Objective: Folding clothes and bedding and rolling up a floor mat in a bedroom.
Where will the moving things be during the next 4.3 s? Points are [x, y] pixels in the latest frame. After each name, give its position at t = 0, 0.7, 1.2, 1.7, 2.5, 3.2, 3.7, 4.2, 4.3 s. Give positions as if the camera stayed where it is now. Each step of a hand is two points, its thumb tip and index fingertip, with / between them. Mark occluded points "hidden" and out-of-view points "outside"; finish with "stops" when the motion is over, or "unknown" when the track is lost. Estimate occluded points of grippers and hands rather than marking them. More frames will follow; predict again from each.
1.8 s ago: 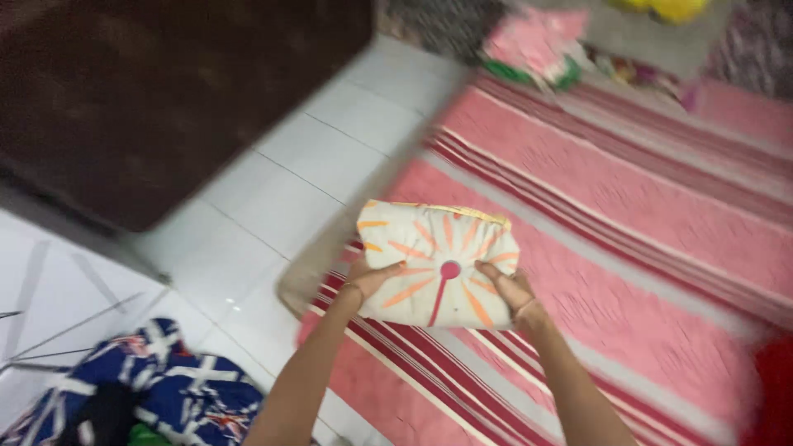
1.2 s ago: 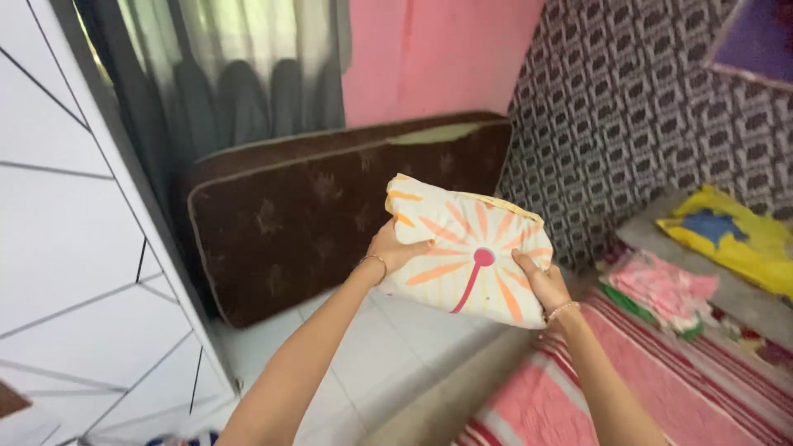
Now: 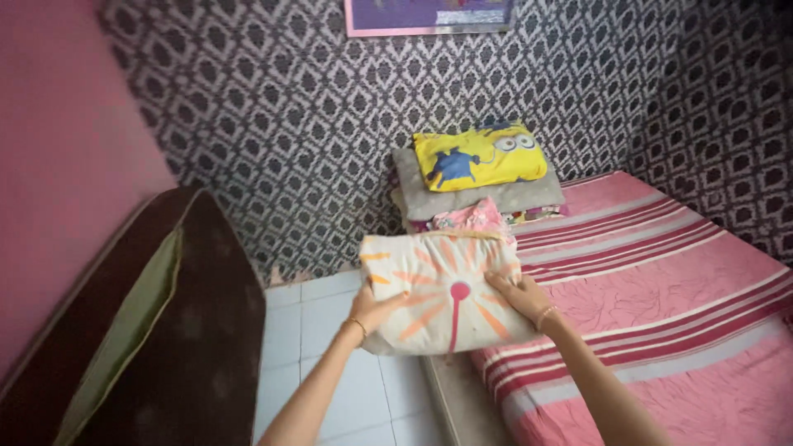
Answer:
folded cream cloth with orange flower print: [444, 292] [444, 209] [471, 199] [480, 211] [500, 193] hidden hidden hidden hidden
left hand: [406, 294]/[392, 278] [421, 221]/[422, 219] [453, 216]/[451, 213] [451, 239]/[465, 228] [546, 222]/[567, 220] [620, 425]/outside outside unknown
right hand: [490, 276]/[509, 283] [477, 205]/[483, 215] [503, 198]/[514, 208] [466, 221]/[490, 210] [560, 240]/[590, 235] outside outside unknown

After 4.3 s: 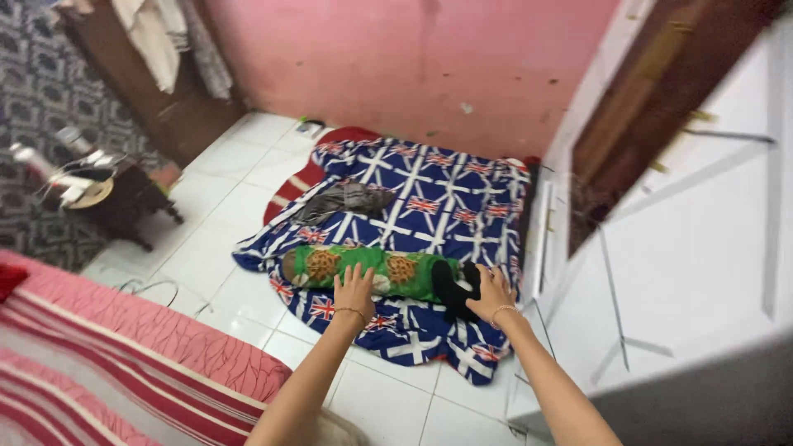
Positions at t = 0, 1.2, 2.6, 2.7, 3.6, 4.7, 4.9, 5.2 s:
green patterned bolster pillow: [362, 270] [362, 270] [329, 212] [320, 200] [221, 166] [208, 146] [195, 145] [124, 174]
left hand: [364, 298]/[370, 269] [272, 245]/[265, 236] [293, 207]/[295, 215] [289, 195]/[293, 204] [173, 171]/[179, 180] [124, 160]/[127, 161] [86, 168]/[89, 168] [130, 246]/[104, 252]
right hand: [465, 303]/[478, 264] [317, 204]/[306, 190] [333, 190]/[331, 187] [324, 172]/[321, 167] [238, 140]/[236, 139] [220, 109]/[211, 103] [194, 110]/[186, 109] [95, 126]/[94, 132]

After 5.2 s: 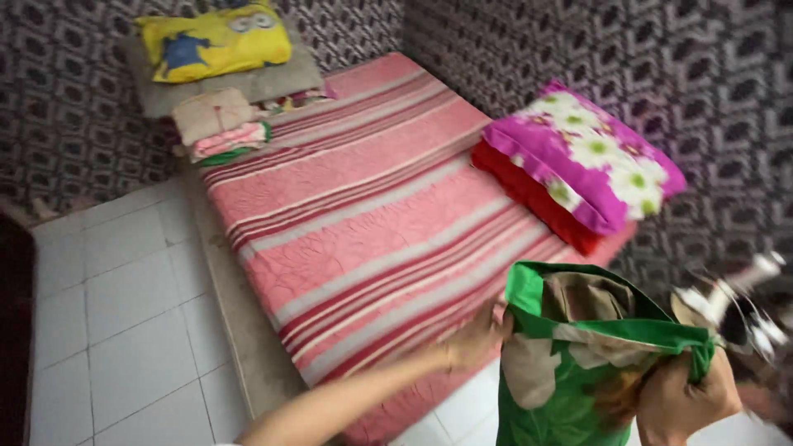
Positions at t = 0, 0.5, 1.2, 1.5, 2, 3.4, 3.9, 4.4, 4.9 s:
green patterned bolster pillow: [589, 365] [414, 125] [376, 145] [376, 145] [376, 145] hidden hidden hidden hidden
left hand: [511, 339]/[510, 314] [363, 91]/[324, 73] [391, 176]/[382, 135] [440, 187]/[438, 144] [648, 339]/[704, 312] outside outside outside outside
right hand: [689, 355]/[678, 350] outside [410, 181]/[407, 142] [472, 189]/[479, 150] [761, 439]/outside outside outside outside outside

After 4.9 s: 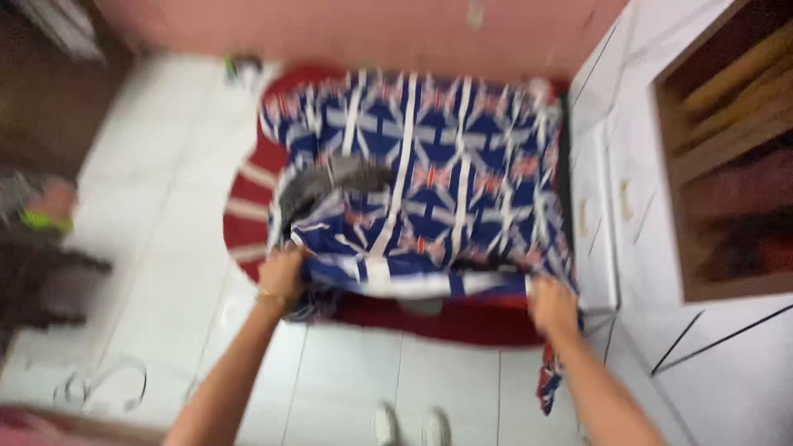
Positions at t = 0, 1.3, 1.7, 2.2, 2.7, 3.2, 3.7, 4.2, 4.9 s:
blue and red Union Jack sheet: [421, 198] [428, 185] [464, 155] [403, 120] [386, 59] [465, 45] [478, 71] [417, 61] [451, 35]
left hand: [299, 270]/[304, 253] [17, 153]/[17, 157] [76, 116]/[80, 105] [298, 33]/[278, 12] [355, 137]/[341, 133] [424, 148]/[404, 154] [290, 222]/[285, 208] [257, 22]/outside [449, 84]/[443, 50]
right hand: [534, 294]/[538, 290] outside [749, 76]/[745, 63] [322, 68]/[303, 24] outside outside outside outside outside

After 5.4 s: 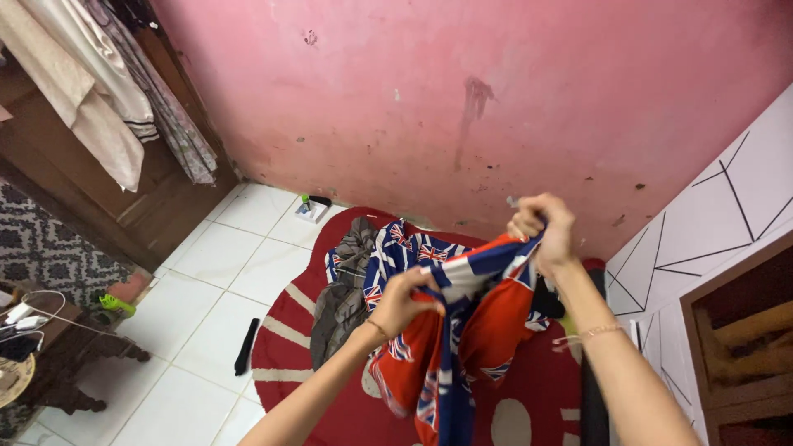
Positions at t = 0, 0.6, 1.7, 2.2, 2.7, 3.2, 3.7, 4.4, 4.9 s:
blue and red Union Jack sheet: [452, 316] [414, 262] [411, 325] [431, 330] [427, 332] [416, 335] [421, 343] [417, 333] [462, 354]
left hand: [444, 315]/[438, 294] [322, 107]/[298, 107] [435, 281]/[428, 261] [437, 330]/[451, 308] [439, 330]/[453, 310] [441, 356]/[449, 340] [443, 378]/[463, 353] [469, 399]/[495, 379] [491, 380]/[493, 359]
right hand: [532, 197]/[546, 222] [450, 341]/[436, 326] [416, 296]/[424, 255] [455, 320]/[472, 283] [453, 354]/[467, 322] [448, 379]/[453, 359] [468, 374]/[477, 357] [514, 392]/[512, 373] [564, 407]/[563, 390]

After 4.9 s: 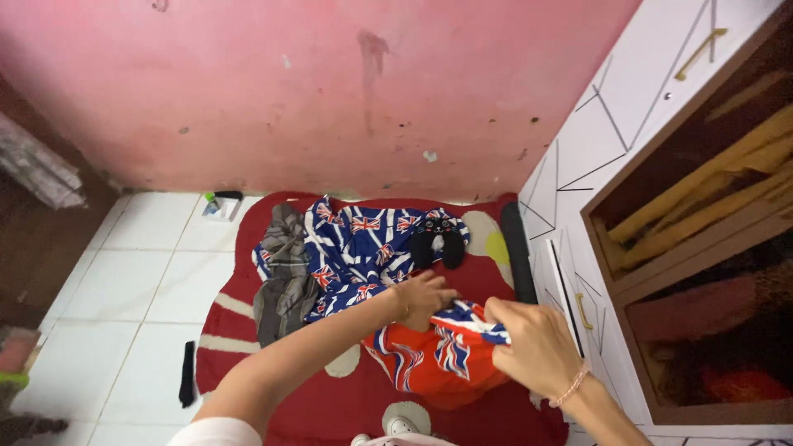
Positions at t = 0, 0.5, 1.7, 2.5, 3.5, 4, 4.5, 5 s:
blue and red Union Jack sheet: [409, 316] [431, 321] [417, 319] [351, 228] [393, 310] [398, 304] [424, 284] [372, 249]
left hand: [439, 330]/[438, 309] [420, 337]/[422, 340] [385, 341]/[390, 337] [269, 188]/[260, 196] [392, 274]/[384, 269] [414, 298]/[396, 294] [399, 258]/[400, 238] [263, 205]/[247, 194]
right hand: [504, 336]/[500, 322] [557, 373]/[550, 364] [545, 340]/[540, 334] [387, 182]/[378, 103] [451, 264]/[454, 262] [439, 277]/[446, 270] [496, 229]/[494, 226] [467, 117]/[464, 124]

